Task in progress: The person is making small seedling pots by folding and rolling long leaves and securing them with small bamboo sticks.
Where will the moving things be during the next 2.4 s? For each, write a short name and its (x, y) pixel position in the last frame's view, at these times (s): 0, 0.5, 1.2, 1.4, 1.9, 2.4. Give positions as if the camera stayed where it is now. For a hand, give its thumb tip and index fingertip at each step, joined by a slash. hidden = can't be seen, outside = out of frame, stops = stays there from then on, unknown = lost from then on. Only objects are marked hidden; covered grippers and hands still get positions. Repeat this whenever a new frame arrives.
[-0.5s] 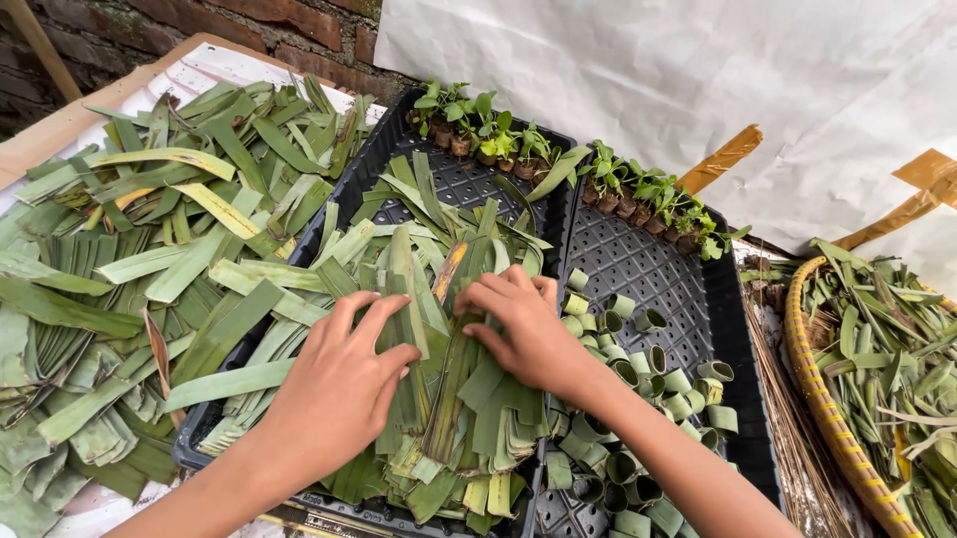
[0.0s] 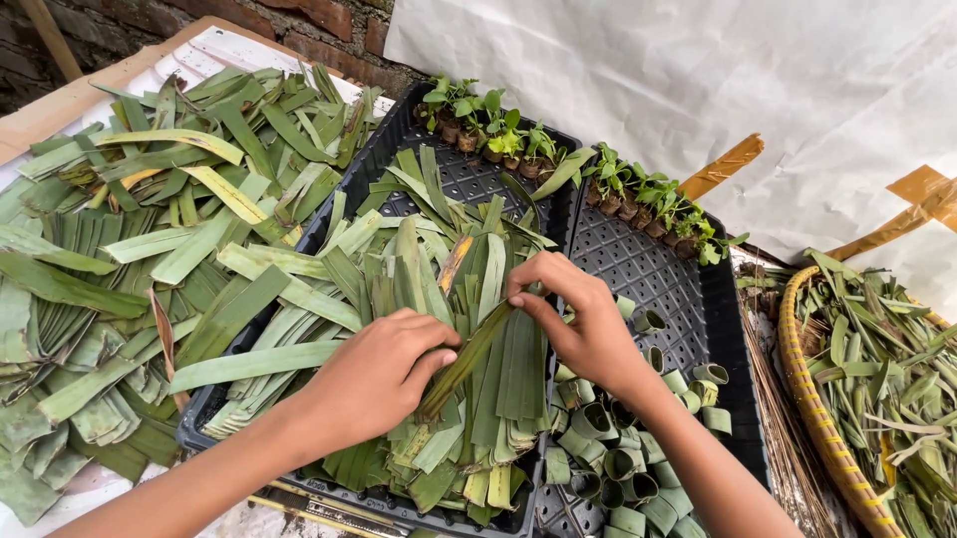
dark green leaf strip: (467, 359) (473, 368) (528, 344) (562, 353) (410, 260) (408, 274)
green leaf strip: (522, 366) (522, 366) (522, 366) (516, 360) (501, 344) (486, 329)
left hand: (449, 356)/(458, 345) (417, 348)/(444, 326) (542, 319)/(544, 327) (563, 370)/(563, 358) (392, 281)/(396, 264) (389, 269)/(379, 260)
right hand: (513, 297)/(511, 301) (511, 299)/(501, 298) (578, 315)/(574, 303) (616, 326)/(612, 316) (441, 363)/(457, 329) (536, 326)/(522, 325)

